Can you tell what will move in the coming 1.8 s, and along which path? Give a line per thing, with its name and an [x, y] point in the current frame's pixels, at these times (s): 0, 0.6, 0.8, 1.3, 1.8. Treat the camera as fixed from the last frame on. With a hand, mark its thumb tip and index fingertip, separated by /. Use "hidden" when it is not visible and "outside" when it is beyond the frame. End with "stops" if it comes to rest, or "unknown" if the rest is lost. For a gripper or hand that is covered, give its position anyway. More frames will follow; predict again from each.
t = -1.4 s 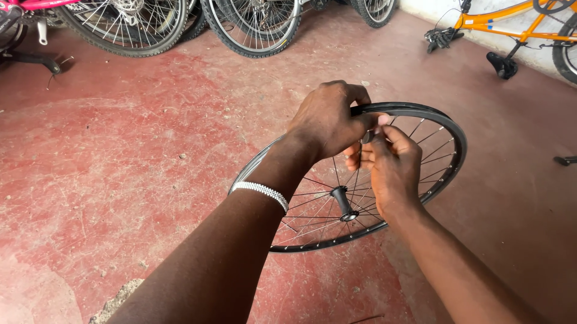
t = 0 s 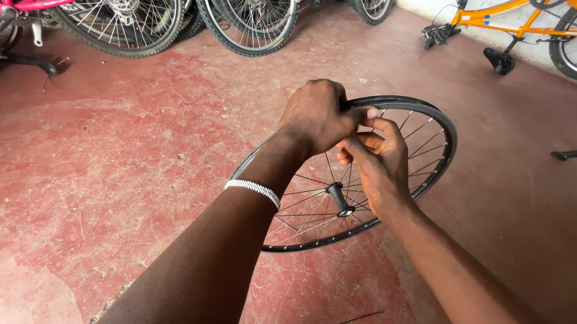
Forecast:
left hand: [363, 117]/[343, 119] [368, 118]/[347, 110] [373, 122]/[355, 116] [365, 118]/[342, 118] [375, 125]/[356, 120]
right hand: [341, 133]/[358, 122] [362, 128]/[365, 123] [373, 123]/[357, 130] [349, 131]/[345, 129] [375, 119]/[363, 128]

